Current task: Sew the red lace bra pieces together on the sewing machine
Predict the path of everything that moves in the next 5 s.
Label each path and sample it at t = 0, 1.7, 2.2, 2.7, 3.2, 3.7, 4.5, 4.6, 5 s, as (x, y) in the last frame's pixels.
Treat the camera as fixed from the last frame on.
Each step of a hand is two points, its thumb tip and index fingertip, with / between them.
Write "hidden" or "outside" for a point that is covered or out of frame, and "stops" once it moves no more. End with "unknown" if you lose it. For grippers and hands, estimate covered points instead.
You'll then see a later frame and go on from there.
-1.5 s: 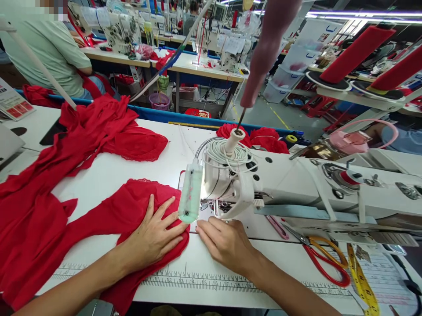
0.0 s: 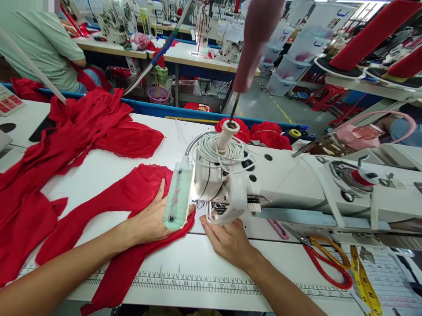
red lace bra piece: (135, 200) hidden (144, 187) (148, 193) (152, 199) (148, 195) (147, 194) (144, 194) (133, 204)
right hand: (207, 220)/(204, 222) (210, 217)/(191, 204) (211, 217)/(191, 205) (211, 219)/(202, 224) (204, 219)/(190, 208) (207, 225)/(189, 214) (212, 226)/(189, 212) (212, 226)/(192, 214) (199, 232)/(185, 226)

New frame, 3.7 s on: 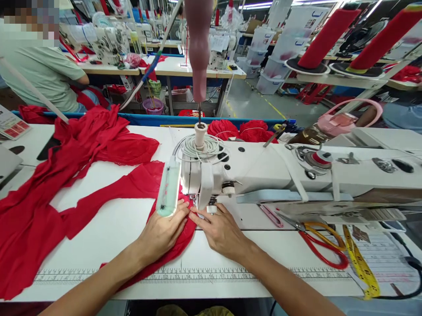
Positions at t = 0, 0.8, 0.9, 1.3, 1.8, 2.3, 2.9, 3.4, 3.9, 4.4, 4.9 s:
red lace bra piece: (148, 197) (147, 196) (145, 196) (135, 205) (115, 241) (59, 277) (152, 230) (150, 218) (151, 208) (151, 202) (149, 199)
left hand: (182, 217)/(193, 209) (180, 213)/(189, 208) (175, 218)/(185, 215) (154, 225)/(158, 229) (138, 222)/(142, 230) (64, 243)/(72, 246) (184, 201)/(177, 201) (176, 224)/(184, 220) (183, 216)/(189, 215) (185, 212)/(184, 216) (179, 213)/(190, 210)
right hand: (205, 222)/(187, 213) (209, 222)/(187, 210) (210, 221)/(190, 211) (196, 227)/(183, 223) (161, 225)/(142, 220) (77, 259)/(75, 266) (183, 227)/(186, 231) (187, 229)/(182, 220) (192, 222)/(187, 212) stops

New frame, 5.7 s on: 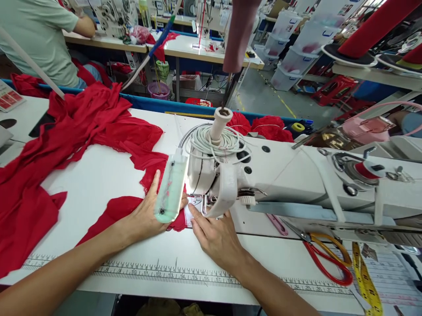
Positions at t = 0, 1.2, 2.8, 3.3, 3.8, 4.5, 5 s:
red lace bra piece: (146, 191) (149, 187) hidden (136, 197) outside (166, 258) (175, 250)
right hand: (195, 218)/(189, 204) (199, 219)/(189, 207) (199, 216)/(191, 207) (191, 228)/(179, 217) outside (201, 275)/(180, 260) (200, 257)/(185, 242)

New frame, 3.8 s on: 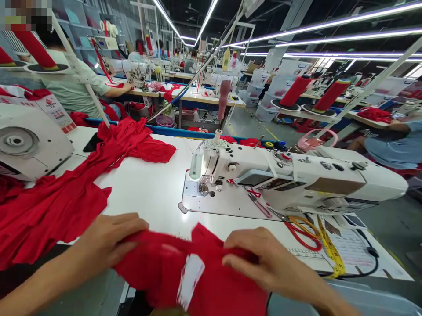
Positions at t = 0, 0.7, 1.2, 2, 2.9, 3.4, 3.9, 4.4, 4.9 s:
red lace bra piece: (188, 268) (190, 219) (194, 217) (185, 217) (185, 214) (190, 215) stops
left hand: (141, 224)/(144, 226) (189, 229)/(201, 216) (193, 229)/(198, 213) (198, 253)/(200, 237) (208, 268)/(201, 227) (193, 220)/(198, 213) (196, 227)/(192, 201) stops
right hand: (223, 249)/(225, 250) (213, 230)/(199, 220) (212, 221)/(200, 213) (195, 218)/(193, 211) (198, 216)/(189, 211) (206, 213)/(197, 205) (198, 229)/(200, 204) (199, 231)/(201, 202) (198, 233)/(202, 200)

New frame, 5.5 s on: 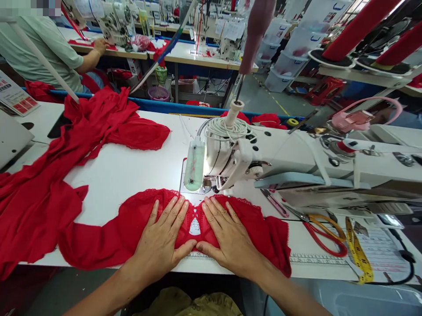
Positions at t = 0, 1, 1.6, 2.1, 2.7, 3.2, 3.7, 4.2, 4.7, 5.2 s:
pink-handled awl: (255, 39) (255, 39) (255, 39) (255, 39) (255, 39) (255, 39) (281, 71) (196, 218) stops
left hand: (194, 238)/(190, 204) (191, 240)/(198, 216) (191, 239)/(197, 214) (190, 237)/(195, 214) (195, 239)/(197, 217) (196, 241)/(196, 218) (196, 242)/(196, 218) (201, 249)/(198, 221) stops
right hand: (196, 242)/(200, 204) (196, 243)/(200, 204) (197, 241)/(200, 204) (196, 244)/(201, 204) (250, 207)/(240, 199) (272, 208)/(259, 198) unknown

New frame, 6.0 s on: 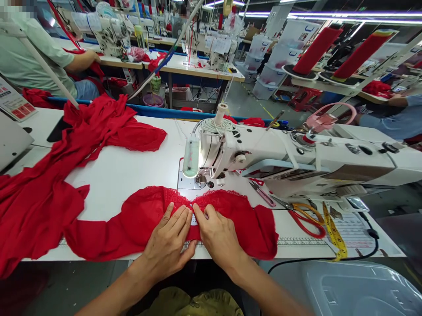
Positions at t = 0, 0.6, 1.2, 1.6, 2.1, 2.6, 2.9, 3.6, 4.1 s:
red lace bra piece: (189, 218) (186, 219) (188, 215) (188, 213) (187, 222) (187, 225) (189, 224) (193, 228) (186, 220)
pink-handled awl: (194, 215) (194, 217) (223, 191) (238, 178) (247, 185) stops
pink thread snips: (262, 193) (262, 193) (262, 193) (261, 191) (259, 189) (260, 189) (258, 198) (207, 218) (259, 189)
left hand: (195, 237)/(195, 214) (185, 213)/(189, 210) (184, 219)/(186, 202) (189, 201)/(184, 187) (189, 212)/(184, 214) (189, 210)/(188, 205) (191, 212)/(188, 201) (192, 213)/(195, 204) (181, 212)/(187, 208)
right hand: (205, 222)/(194, 205) (194, 216)/(194, 211) (196, 222)/(193, 204) (240, 185)/(235, 182) (264, 198)/(260, 194) (270, 196)/(266, 197) (267, 209)/(258, 207) (211, 220)/(220, 237) (261, 191)/(267, 193)

